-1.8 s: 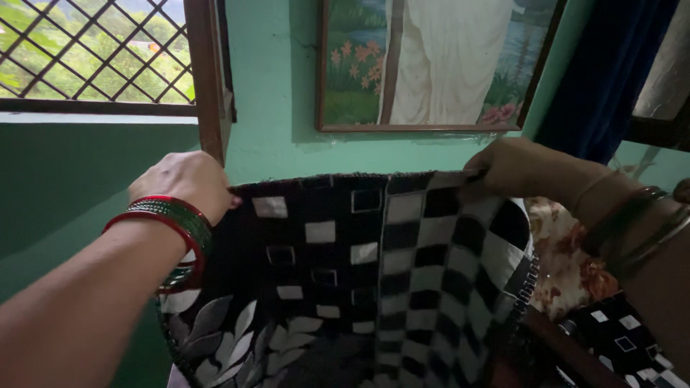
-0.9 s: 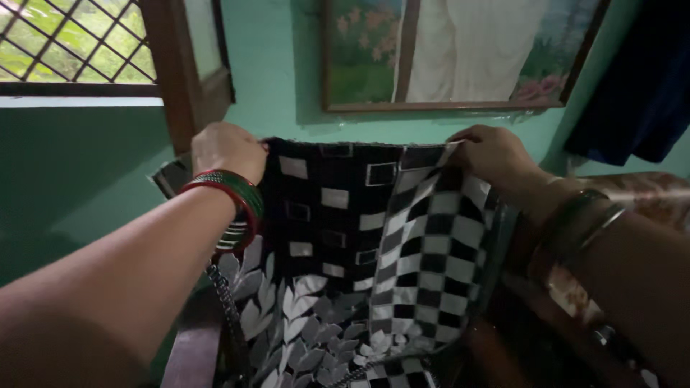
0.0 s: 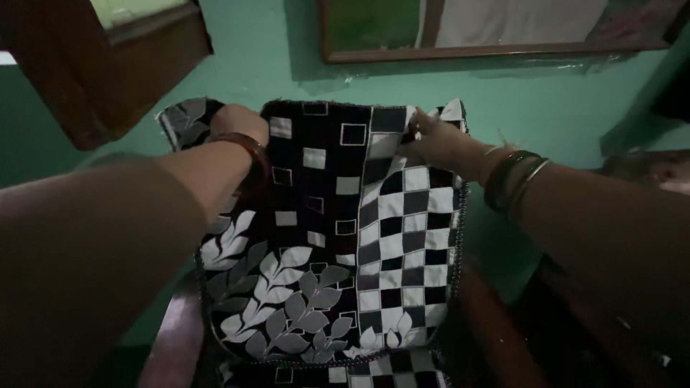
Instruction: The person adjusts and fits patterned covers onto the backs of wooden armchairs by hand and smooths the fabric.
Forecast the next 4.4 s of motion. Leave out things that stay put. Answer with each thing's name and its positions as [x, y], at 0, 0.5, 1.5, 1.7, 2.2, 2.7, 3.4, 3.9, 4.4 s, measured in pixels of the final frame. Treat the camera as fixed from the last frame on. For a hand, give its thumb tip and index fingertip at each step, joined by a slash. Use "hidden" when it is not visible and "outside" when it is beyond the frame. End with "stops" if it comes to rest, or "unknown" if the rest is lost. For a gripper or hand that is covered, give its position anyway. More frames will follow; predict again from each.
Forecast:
black and white patterned backrest cover: [329, 232] [339, 238] [348, 224] [348, 223] [347, 220] [348, 225] [351, 222] [358, 225] [361, 222]
left hand: [242, 139]/[239, 141] [316, 190]/[308, 156] [301, 167]/[291, 160] [294, 161]/[293, 157] [332, 169]/[319, 148] [290, 164]/[271, 154] [289, 156]/[285, 147] [340, 176]/[322, 152] [300, 170]/[291, 159]
right hand: [400, 153]/[402, 122] [389, 185]/[389, 173] [383, 164]/[388, 158] [384, 162]/[390, 160] [360, 165]/[358, 145] [408, 171]/[404, 160] [390, 147]/[393, 146] [389, 166]/[396, 152] [416, 157]/[423, 151]

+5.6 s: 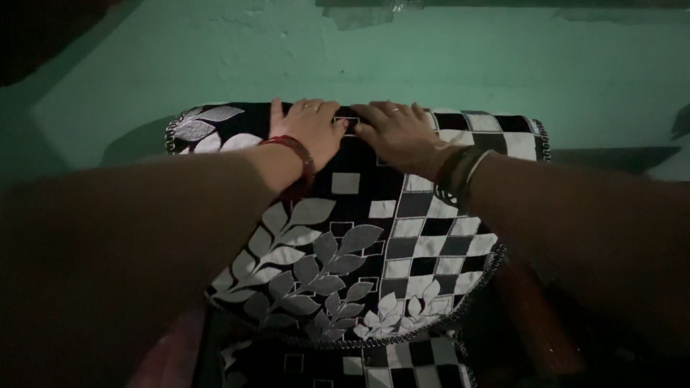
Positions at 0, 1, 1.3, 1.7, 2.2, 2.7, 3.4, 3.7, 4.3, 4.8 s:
black and white patterned backrest cover: [356, 205] [352, 195] [352, 192] [352, 192] [340, 190] [330, 187] [286, 171] stops
left hand: [343, 120]/[334, 108] [328, 135]/[300, 93] [325, 146]/[302, 99] [321, 145]/[301, 98] [307, 144]/[285, 91] [286, 155]/[275, 107] [270, 121]/[249, 30] [315, 144]/outside [243, 192]/outside unknown
right hand: [354, 126]/[359, 102] [389, 135]/[411, 105] [388, 128]/[410, 101] [382, 128]/[405, 100] [368, 130]/[381, 92] [357, 113]/[361, 73] [330, 93]/[354, 14] [364, 95]/outside [434, 172]/outside unknown

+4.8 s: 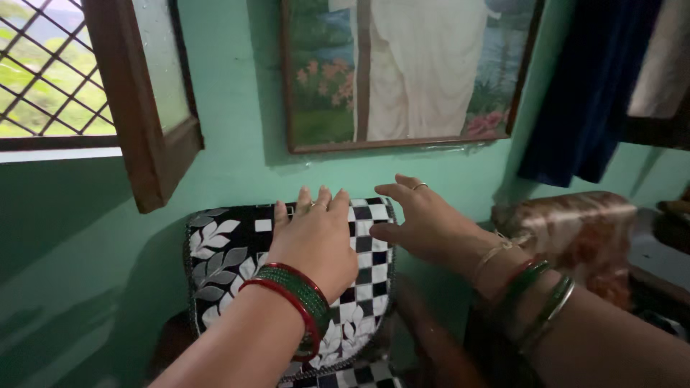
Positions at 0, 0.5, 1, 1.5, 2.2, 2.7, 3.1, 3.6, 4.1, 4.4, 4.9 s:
left hand: [334, 245]/[338, 191] [393, 307]/[391, 229] outside/[641, 301] outside outside outside outside outside outside outside outside
right hand: [377, 233]/[381, 187] [459, 315]/[464, 240] outside outside unknown

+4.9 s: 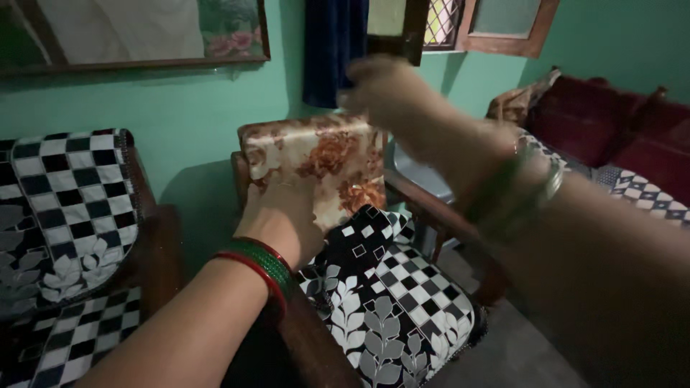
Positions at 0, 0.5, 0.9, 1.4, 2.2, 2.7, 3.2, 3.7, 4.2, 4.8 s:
left hand: [314, 228]/[311, 191] [324, 256]/[322, 228] [322, 312]/[317, 289] [326, 357]/[304, 342] outside/[338, 387] outside outside [353, 319]/[341, 311] [442, 274]/[431, 275] [563, 223]/[542, 215]
right hand: [336, 98]/[344, 72] [372, 275]/[384, 237] [359, 328]/[368, 295] [339, 360]/[348, 338] outside outside outside [400, 337]/[365, 323] [480, 287]/[443, 275] [569, 263]/[534, 240]

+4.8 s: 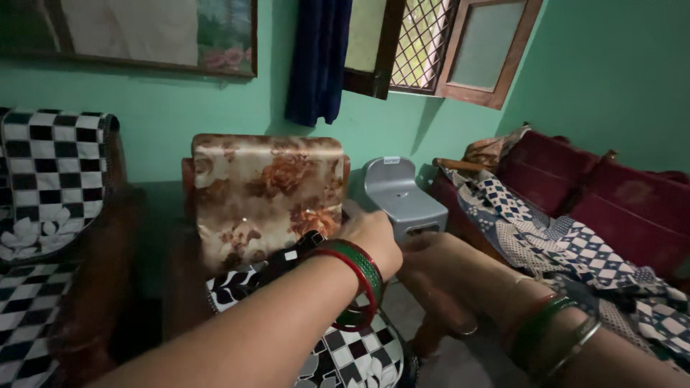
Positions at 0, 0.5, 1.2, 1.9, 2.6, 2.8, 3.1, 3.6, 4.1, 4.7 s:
left hand: [383, 249]/[380, 242] [422, 221]/[413, 202] [446, 281]/[436, 281] [446, 316]/[441, 315] [451, 335]/[445, 334] [448, 340]/[443, 340] [440, 310]/[430, 305] [426, 233]/[415, 223] [391, 193]/[377, 168] [308, 151]/[304, 121]
right hand: [413, 290]/[387, 267] [442, 217]/[449, 206] [458, 278]/[464, 272] [452, 315]/[455, 317] [446, 338]/[453, 347] [445, 337]/[455, 352] [443, 312]/[442, 300] [420, 225]/[413, 218] [382, 187]/[386, 162] [339, 169]/[358, 121]

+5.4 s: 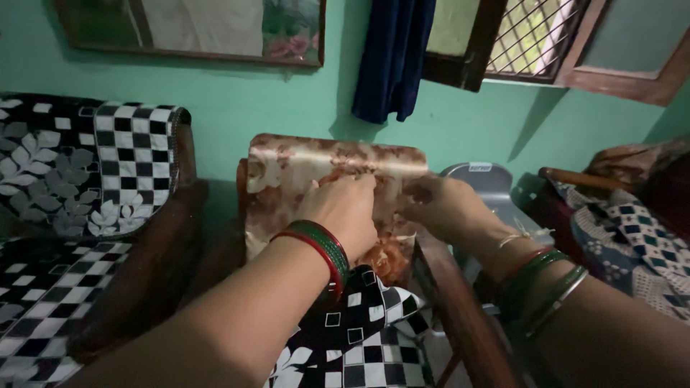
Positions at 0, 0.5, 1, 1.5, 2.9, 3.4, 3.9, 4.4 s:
black and white patterned backrest cover: [345, 321] [345, 321] [345, 321] [358, 303] [362, 205] [343, 180] [363, 172] [348, 156]
left hand: [357, 219]/[363, 202] [353, 223]/[360, 204] [361, 249]/[369, 230] [358, 244]/[360, 231] [374, 130]/[367, 127] [345, 91]/[326, 76] [274, 100]/[259, 97] [264, 55]/[257, 66]
right hand: [402, 209]/[410, 193] [385, 219]/[390, 211] [376, 244]/[375, 229] [373, 270]/[373, 260] [389, 130]/[401, 123] [403, 109]/[413, 111] [431, 73]/[435, 75] [439, 71]/[447, 78]

